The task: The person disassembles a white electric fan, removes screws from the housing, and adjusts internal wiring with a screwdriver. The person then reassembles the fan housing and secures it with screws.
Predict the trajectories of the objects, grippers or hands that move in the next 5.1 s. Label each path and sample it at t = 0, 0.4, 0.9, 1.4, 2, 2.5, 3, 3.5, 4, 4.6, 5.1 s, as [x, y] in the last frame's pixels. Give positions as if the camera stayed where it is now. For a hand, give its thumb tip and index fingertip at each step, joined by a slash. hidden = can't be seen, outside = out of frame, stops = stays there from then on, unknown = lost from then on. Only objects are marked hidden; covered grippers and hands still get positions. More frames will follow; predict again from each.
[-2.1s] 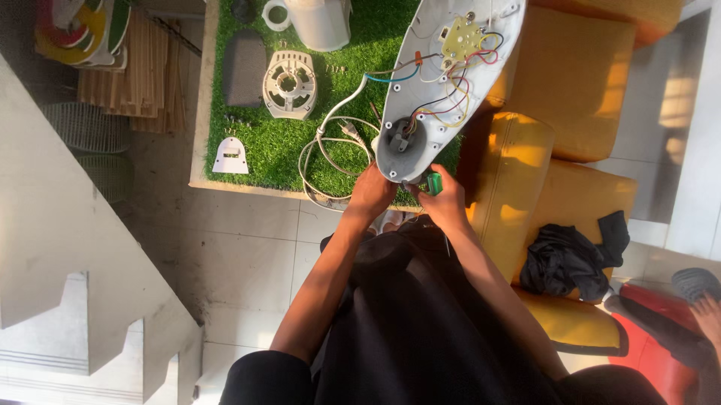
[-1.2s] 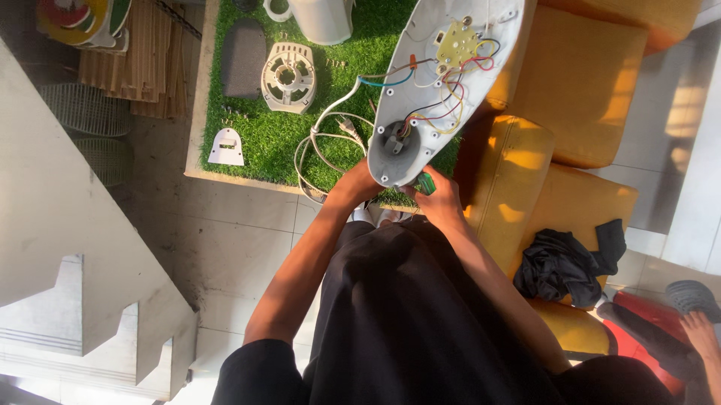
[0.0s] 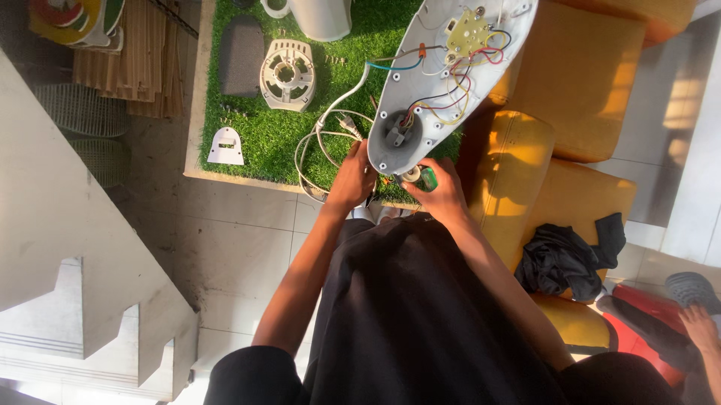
white fan stand housing with motor: [442, 81] [449, 84] [447, 78] [445, 73] [446, 84] [456, 116] [421, 152] [299, 270] [285, 273] [246, 254] [247, 243]
green-handled screwdriver: [429, 179] [426, 181] [421, 183] [417, 185] [466, 186] [470, 201] [482, 138] [443, 136] [372, 97] [343, 69] [382, 95]
small white plastic gearbox: [412, 174] [406, 177] [399, 180] [407, 177] [450, 176] [440, 158] [429, 139] [417, 119] [351, 104] [332, 75] [339, 87]
left hand: [376, 165]/[377, 141] [402, 163]/[381, 122] [397, 159]/[382, 121] [397, 157]/[383, 121] [399, 162]/[380, 109] [413, 176]/[407, 127] [406, 175]/[401, 153] [331, 274]/[318, 254] [314, 272]/[308, 251] [266, 252]/[263, 233] [262, 248]/[262, 229]
right hand: [405, 186]/[417, 161] [398, 181]/[423, 155] [397, 183]/[411, 173] [396, 185]/[419, 158] [445, 191]/[442, 177] [457, 147]/[461, 141] [460, 146]/[459, 124] [437, 109]/[422, 121] [344, 100]/[365, 109] [321, 80]/[349, 76] [364, 98]/[379, 102]

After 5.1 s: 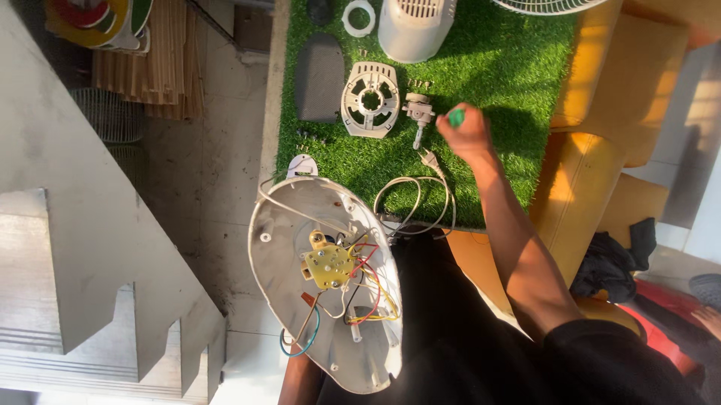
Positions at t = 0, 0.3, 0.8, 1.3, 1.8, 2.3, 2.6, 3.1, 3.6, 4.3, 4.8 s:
white fan stand housing with motor: [329, 281] [327, 276] [330, 278] hidden hidden hidden hidden hidden hidden [547, 106] [532, 105]
green-handled screwdriver: [456, 117] [438, 126] [447, 110] [432, 112] [427, 114] [427, 118] [440, 166] [465, 183] [522, 188] [505, 209] [504, 201]
white power cord with plug: [416, 200] [416, 200] [416, 200] [416, 200] [416, 200] [416, 200] [415, 193] [441, 195] [495, 188] [411, 178] [411, 178]
right hand: [438, 119]/[449, 122] [446, 139]/[434, 104] [433, 118]/[423, 93] [400, 112]/[434, 116] [396, 114]/[431, 115] [401, 123]/[430, 113] [425, 167]/[435, 156] [457, 181]/[458, 183] [504, 188]/[514, 177] [479, 221]/[503, 176] [479, 213]/[496, 173]

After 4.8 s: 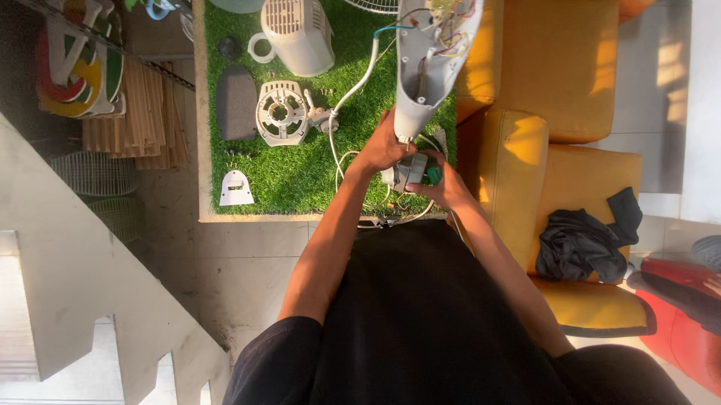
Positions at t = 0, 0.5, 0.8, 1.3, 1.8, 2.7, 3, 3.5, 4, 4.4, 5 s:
white fan stand housing with motor: [426, 79] [423, 72] [413, 80] [407, 81] [404, 79] [399, 74] stops
green-handled screwdriver: [434, 175] [432, 174] [425, 186] [430, 184] [428, 188] [458, 136] [446, 142] [442, 139] [434, 131] [429, 128] [415, 123]
left hand: [413, 151]/[409, 101] [417, 137]/[399, 107] [407, 147]/[399, 121] [403, 145]/[400, 121] [397, 140]/[383, 123] [394, 129]/[391, 124] [396, 128]/[390, 113] [399, 130]/[387, 118] [398, 134]/[390, 122] [400, 131]/[388, 113] [400, 129]/[385, 116]
right hand: [408, 190]/[425, 152] [405, 183]/[413, 160] [403, 200]/[415, 172] [407, 199]/[416, 178] [405, 199]/[417, 174] [469, 147]/[464, 131] [455, 154]/[452, 137] [452, 153]/[448, 130] [442, 131]/[444, 134] [431, 132]/[450, 135] [430, 140]/[415, 128]

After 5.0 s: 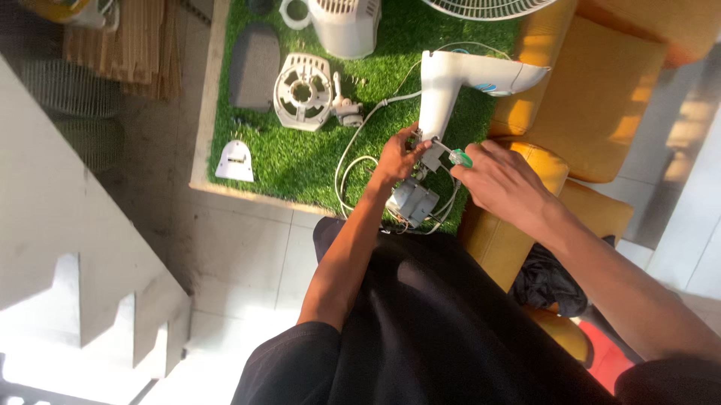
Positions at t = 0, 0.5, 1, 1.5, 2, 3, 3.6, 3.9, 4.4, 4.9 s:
green-handled screwdriver: [458, 158] [483, 157] [487, 163] stops
right hand: [469, 180]/[456, 163] [489, 162]/[491, 153] [491, 170]/[497, 155] [489, 172]/[500, 152] [501, 158]/[507, 150] [494, 172]/[493, 161] [501, 168]/[504, 160] [496, 175]/[497, 158] [501, 165]/[505, 156] [500, 168]/[502, 161]

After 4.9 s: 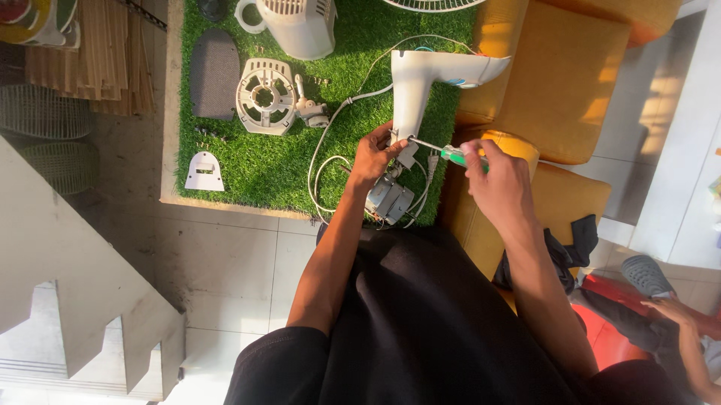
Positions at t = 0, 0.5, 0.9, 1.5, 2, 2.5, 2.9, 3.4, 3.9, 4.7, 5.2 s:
white fan stand housing with motor: [415, 84] [414, 83] [413, 86] [413, 85] [416, 86] [416, 87] [419, 94] [435, 99] stops
green-handled screwdriver: [448, 153] [450, 153] [450, 155] [451, 157] [454, 155] [454, 157] [463, 173] [466, 180] [456, 184] stops
left hand: [407, 143]/[399, 121] [380, 124]/[394, 117] [389, 133]/[396, 128] [378, 131]/[393, 128] [408, 139]/[397, 123] [414, 141]/[389, 106] [411, 143]/[394, 115] [413, 153]/[402, 117] [414, 157]/[402, 122] stops
right hand: [462, 156]/[464, 148] [462, 156]/[461, 147] [457, 157]/[460, 141] [458, 160]/[464, 149] [458, 166]/[465, 152] [459, 164]/[464, 151] [473, 186]/[470, 173] [473, 196]/[477, 179] [463, 199]/[464, 184] [461, 195]/[458, 179] [459, 192]/[455, 175]

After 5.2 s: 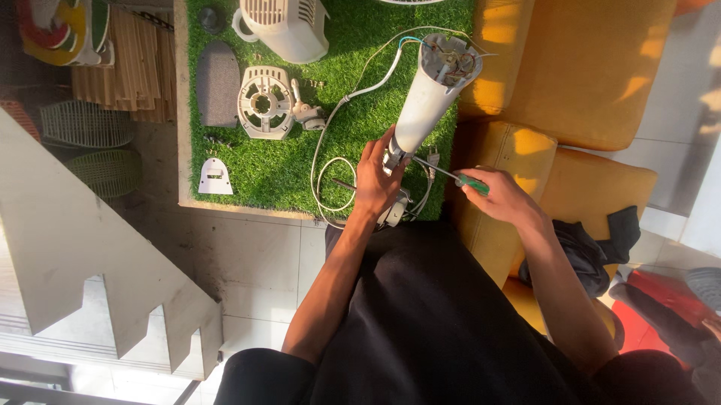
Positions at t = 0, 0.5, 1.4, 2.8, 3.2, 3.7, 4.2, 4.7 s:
green-handled screwdriver: [457, 178] [458, 176] [456, 185] [441, 176] [438, 161] [434, 162] [440, 171] [446, 181]
right hand: [460, 191]/[457, 172] [459, 190]/[465, 175] [452, 175]/[445, 184] [427, 166]/[422, 159] [416, 159]/[416, 154] [411, 161]/[416, 156] [430, 166]/[421, 162] [449, 187]/[444, 177]

